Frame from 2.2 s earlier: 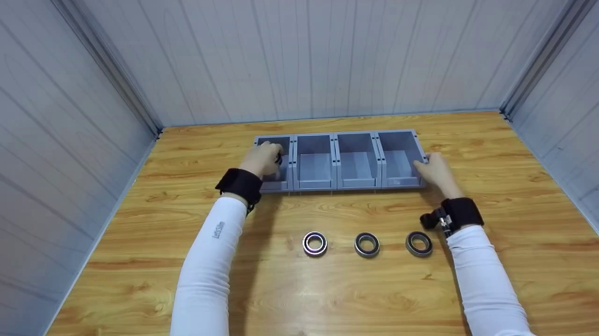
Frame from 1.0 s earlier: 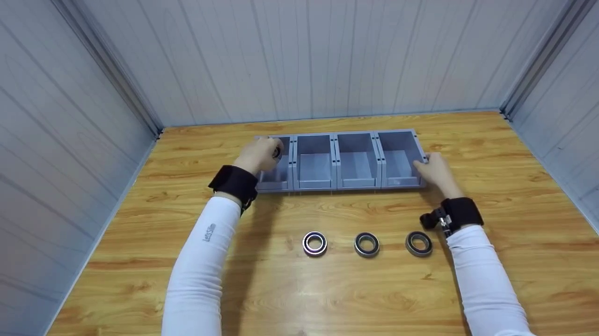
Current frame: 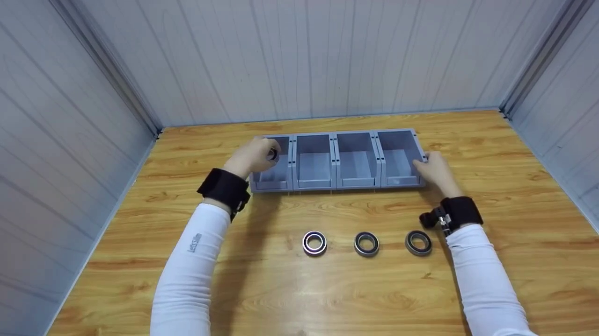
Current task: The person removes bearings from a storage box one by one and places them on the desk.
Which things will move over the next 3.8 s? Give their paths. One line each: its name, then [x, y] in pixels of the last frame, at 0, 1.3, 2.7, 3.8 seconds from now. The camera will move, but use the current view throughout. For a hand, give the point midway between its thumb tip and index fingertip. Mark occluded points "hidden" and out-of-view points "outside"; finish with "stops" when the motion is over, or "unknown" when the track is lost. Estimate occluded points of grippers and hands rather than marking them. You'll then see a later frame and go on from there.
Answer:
metal ball bearing with black seal: [271, 154] [268, 163] [267, 182] [269, 202]
left hand: [274, 155] [272, 164] [271, 184] [273, 205]

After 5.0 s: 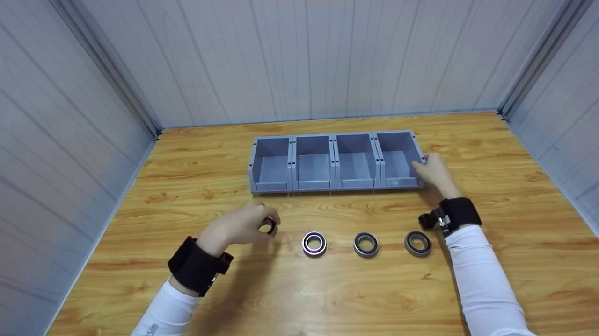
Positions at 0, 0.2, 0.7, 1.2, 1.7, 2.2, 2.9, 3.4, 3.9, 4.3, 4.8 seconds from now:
metal ball bearing with black seal: [268, 226] [267, 229] [266, 236] [266, 241] [265, 243] stops
left hand: [271, 231] [271, 234] [268, 241] [269, 245] [269, 249] stops

